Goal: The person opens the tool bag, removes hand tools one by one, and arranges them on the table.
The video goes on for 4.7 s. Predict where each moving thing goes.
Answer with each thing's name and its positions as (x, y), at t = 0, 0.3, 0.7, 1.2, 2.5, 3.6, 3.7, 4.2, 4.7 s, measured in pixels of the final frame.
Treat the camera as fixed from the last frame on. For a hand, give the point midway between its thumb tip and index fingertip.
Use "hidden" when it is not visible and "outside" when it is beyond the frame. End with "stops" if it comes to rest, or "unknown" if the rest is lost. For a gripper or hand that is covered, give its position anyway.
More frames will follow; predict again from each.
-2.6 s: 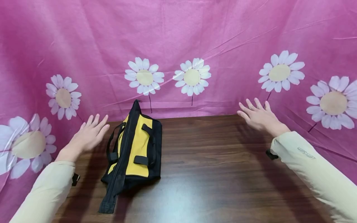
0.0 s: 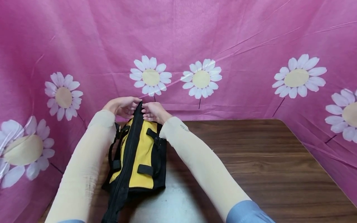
yellow and black tool bag: (137, 157) (136, 157) (136, 158) (135, 157) (136, 156) (134, 149) stops
left hand: (144, 105) (143, 107) (141, 106) (139, 103) (133, 122) unknown
right hand: (143, 106) (142, 106) (141, 109) (136, 132) (134, 142) (127, 208) (127, 206) (134, 145) (137, 139)

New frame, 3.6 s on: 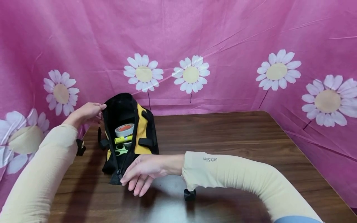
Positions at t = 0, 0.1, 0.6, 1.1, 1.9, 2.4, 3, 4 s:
right hand: (123, 186) (124, 185) (129, 134) (132, 130) (150, 119) (162, 132) (161, 139) (135, 106)

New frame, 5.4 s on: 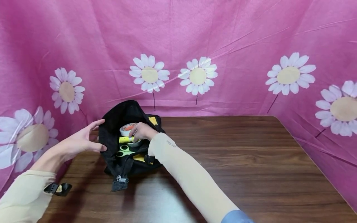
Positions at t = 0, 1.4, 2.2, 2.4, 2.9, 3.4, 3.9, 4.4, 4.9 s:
yellow glue stick: (128, 139) (124, 133) (160, 106) (175, 111) (177, 130) (176, 133) (174, 135) (175, 135) (179, 134)
right hand: (133, 141) (129, 139) (160, 105) (175, 110) (179, 129) (177, 134) (175, 135) (176, 134) (179, 128)

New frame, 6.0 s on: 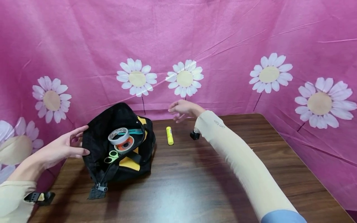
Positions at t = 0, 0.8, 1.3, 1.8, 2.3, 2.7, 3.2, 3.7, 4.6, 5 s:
white tape roll: (119, 136) (119, 136) (119, 136) (119, 136) (117, 138) (116, 140) (114, 142) (128, 124) (181, 126) (183, 130)
right hand: (171, 110) (110, 121) (117, 129) (124, 133) (122, 138) (119, 138) (115, 136) (131, 116) (190, 122) (193, 127)

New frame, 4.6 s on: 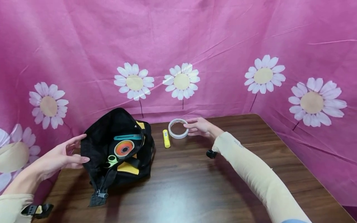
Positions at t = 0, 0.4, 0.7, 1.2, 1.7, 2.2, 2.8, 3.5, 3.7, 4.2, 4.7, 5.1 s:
white tape roll: (178, 128) (181, 132) (181, 135) stops
white tape roll with yellow core: (124, 149) (124, 149) (124, 149) (124, 149) (124, 149) (124, 149) (124, 149) (124, 149) (124, 149) (124, 149) (119, 150) (117, 152)
right hand: (188, 124) (191, 128) (190, 131) (189, 130) (190, 129) (188, 121) (149, 107) (106, 121) (109, 125) (119, 137) (122, 145) (124, 147)

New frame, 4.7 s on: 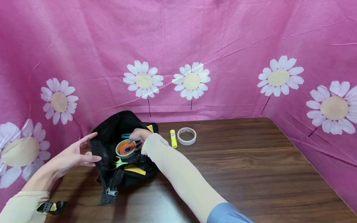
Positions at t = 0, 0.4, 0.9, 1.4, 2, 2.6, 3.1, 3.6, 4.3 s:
white tape roll with yellow core: (126, 149) (124, 151) (124, 153) (124, 152) (124, 148) (132, 133) (158, 120) (186, 116) (209, 130)
right hand: (129, 144) (131, 146) (130, 149) (131, 148) (126, 144) (135, 126) (163, 113) (194, 112) (220, 126)

